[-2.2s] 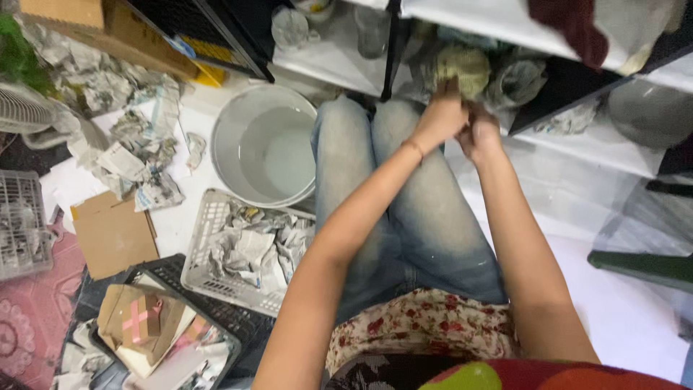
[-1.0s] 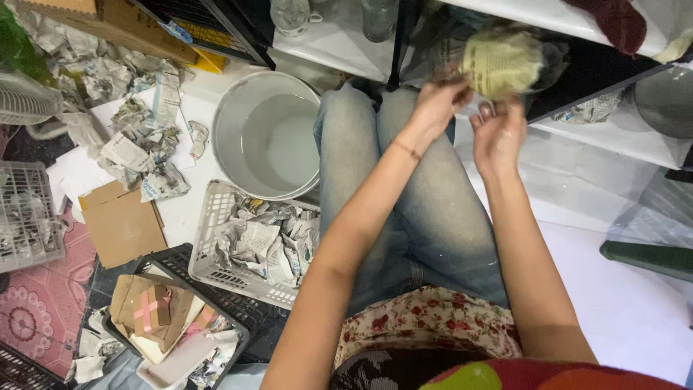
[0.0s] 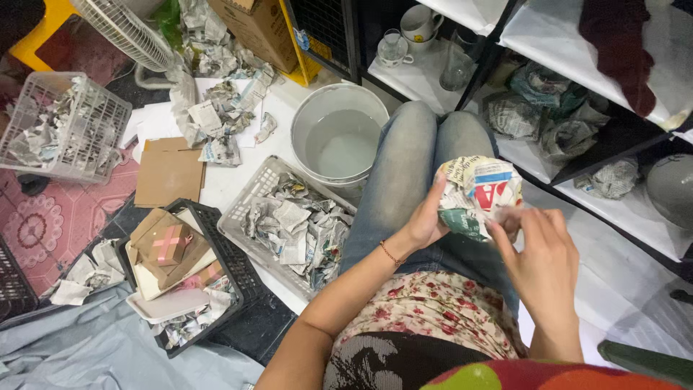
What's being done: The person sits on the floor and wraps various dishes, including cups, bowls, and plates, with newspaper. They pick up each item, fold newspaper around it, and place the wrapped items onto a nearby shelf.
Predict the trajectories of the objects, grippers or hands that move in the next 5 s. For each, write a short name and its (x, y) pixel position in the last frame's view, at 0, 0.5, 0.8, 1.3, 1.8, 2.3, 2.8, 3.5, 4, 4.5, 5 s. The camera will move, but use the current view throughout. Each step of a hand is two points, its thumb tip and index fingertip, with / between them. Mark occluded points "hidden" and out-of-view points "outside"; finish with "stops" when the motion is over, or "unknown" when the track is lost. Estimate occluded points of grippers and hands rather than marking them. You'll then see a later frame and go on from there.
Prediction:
small cream ceramic bowl: hidden (506, 222) (491, 220) (495, 212) (480, 223) (450, 94) (414, 0) (444, 62) (563, 18) (584, 16) outside
newspaper piece with yellow, blue and red print: (479, 197) (483, 199) (473, 197) (447, 209) (431, 150) (383, 167) (392, 147) (404, 122) (496, 97) (519, 84) (558, 68)
dark maroon cloth: (619, 49) (619, 49) (619, 49) (619, 49) (619, 49) (619, 49) (619, 49) (619, 49) (619, 49) (660, 68) outside
left hand: (441, 174)/(475, 173) (472, 208)/(481, 195) (467, 201)/(471, 190) (443, 183)/(442, 182) (416, 168)/(415, 158) (408, 106)/(390, 124) (385, 55)/(372, 22) (424, 86)/(430, 94) (532, 41)/(521, 63) (554, 28)/(538, 56) (569, 13)/(566, 38)
right hand: (488, 228)/(500, 214) (545, 197)/(547, 200) (528, 204)/(529, 201) (515, 199)/(517, 198) (495, 205)/(497, 207) (474, 105)/(468, 101) (438, 11)/(441, 21) (459, 87)/(470, 85) (617, 39)/(656, 21) outside outside

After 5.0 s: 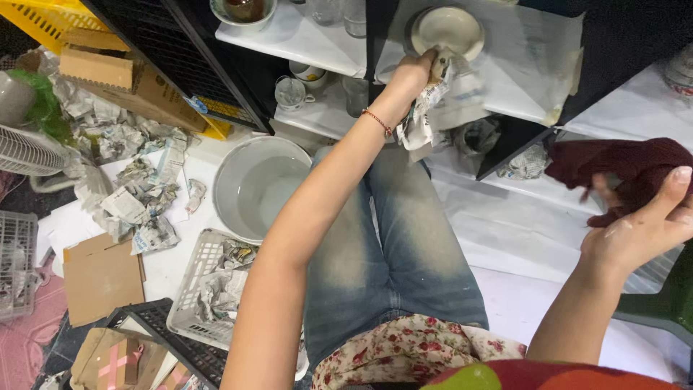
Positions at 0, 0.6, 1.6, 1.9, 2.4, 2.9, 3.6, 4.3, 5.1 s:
newspaper piece with yellow, blue and red print: (442, 103) (516, 136) (413, 228) (398, 243) (420, 251) (398, 252) (401, 256) (365, 263) (261, 329)
dark maroon cloth: (623, 171) (612, 117) hidden hidden hidden hidden hidden hidden hidden
left hand: (434, 52)/(440, 73) (474, 76)/(490, 93) (382, 223)/(383, 203) (370, 221)/(372, 206) (350, 241)/(368, 242) (370, 263)/(365, 214) (377, 280)/(414, 245) (337, 285)/(359, 270) (230, 299)/(225, 299)
right hand: (671, 186)/(657, 179) (634, 130)/(650, 111) (456, 230)/(452, 209) (450, 251)/(442, 230) (493, 248)/(468, 246) (447, 234)/(443, 227) (445, 231)/(446, 218) (368, 238)/(364, 215) (267, 310)/(272, 304)

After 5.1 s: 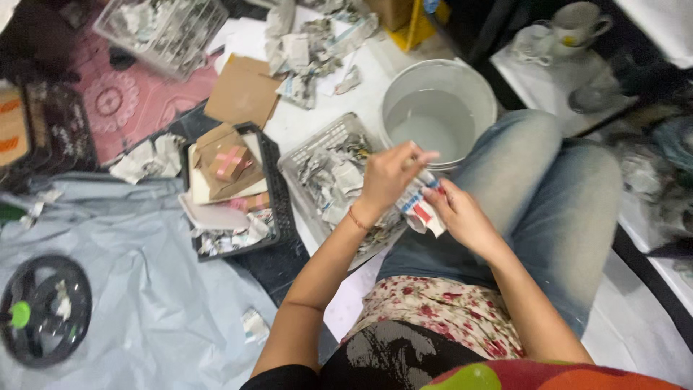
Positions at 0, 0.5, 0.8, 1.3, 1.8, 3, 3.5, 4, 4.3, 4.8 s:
newspaper piece with yellow, blue and red print: (420, 204) (369, 189) (345, 186) (344, 178) (339, 178) hidden hidden hidden (350, 181) (350, 181)
left hand: (432, 159)/(424, 157) (353, 159)/(344, 153) (312, 177)/(317, 183) (365, 193)/(362, 174) (367, 179)/(363, 165) unknown
right hand: (429, 194)/(430, 193) (376, 178)/(387, 182) (369, 167)/(380, 165) (376, 190)/(368, 177) (382, 183)/(373, 168) unknown

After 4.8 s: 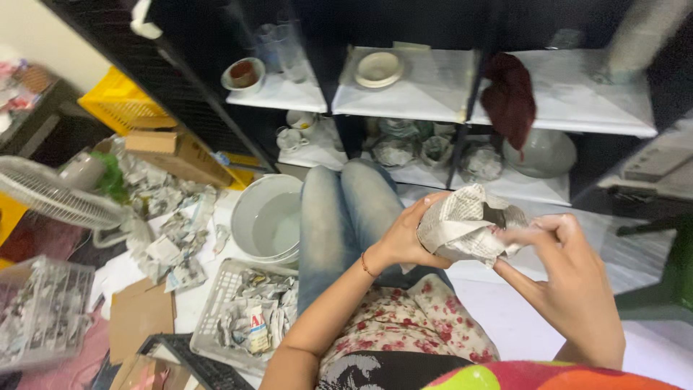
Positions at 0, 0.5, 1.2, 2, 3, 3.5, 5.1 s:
clear drinking glass: hidden hidden hidden hidden (300, 207) (272, 154) hidden
large newspaper sheet with light blue patch: (471, 225) (401, 211) (384, 226) (386, 232) (352, 204) (317, 180) (317, 180)
left hand: (450, 262)/(451, 195) (401, 255)/(381, 195) (360, 215)/(364, 202) (366, 220)/(378, 220) (313, 233)/(288, 194) (288, 161)/(249, 148) (325, 134)/(326, 142)
right hand: (494, 267)/(509, 230) (400, 230)/(422, 212) (392, 223)/(392, 196) (405, 258)/(409, 248) (376, 193)/(384, 190) (291, 176)/(299, 158) unknown

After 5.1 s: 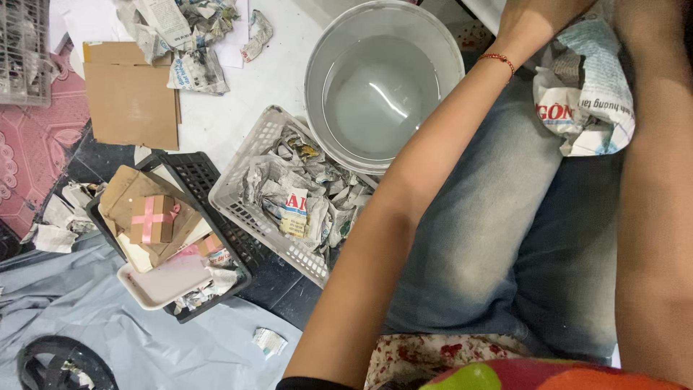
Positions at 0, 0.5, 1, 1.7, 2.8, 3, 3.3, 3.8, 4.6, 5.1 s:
large newspaper sheet with light blue patch: (585, 92) (585, 92) (585, 92) (585, 92) (585, 92) (585, 92) (588, 152) (566, 221) (536, 232) (477, 257)

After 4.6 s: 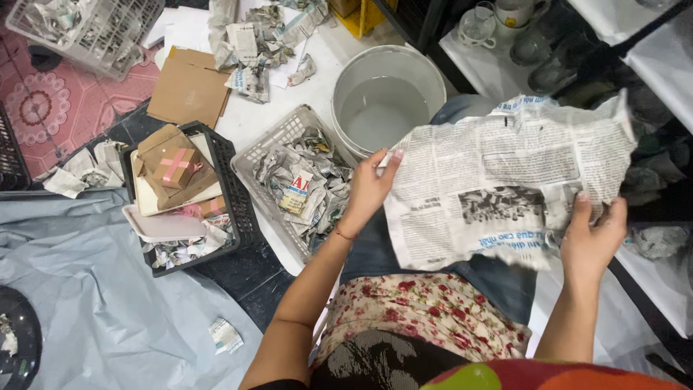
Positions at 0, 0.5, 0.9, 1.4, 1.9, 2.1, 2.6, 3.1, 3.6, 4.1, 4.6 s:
large newspaper sheet with light blue patch: (504, 184) (461, 200) (447, 178) (419, 168) (431, 163) (429, 174) (452, 177) (536, 195) (552, 210) (550, 207) (550, 214)
left hand: (400, 161)/(396, 158) (438, 211)/(409, 149) (417, 191)/(409, 153) (400, 172)/(401, 161) (402, 170)/(403, 154) (404, 171)/(404, 157) (425, 167)/(426, 158) (507, 172)/(504, 151) (484, 228)/(526, 233) (496, 234)/(508, 227) (509, 216)/(522, 199)
right hand: (579, 197)/(588, 191) (496, 248)/(492, 207) (441, 235)/(436, 198) (460, 215)/(500, 186) (493, 206)/(532, 204) (493, 214)/(519, 201) (505, 233)/(526, 205) (573, 275)/(567, 264) (536, 285)/(544, 264) (561, 271)/(557, 264) (550, 263)/(553, 251)

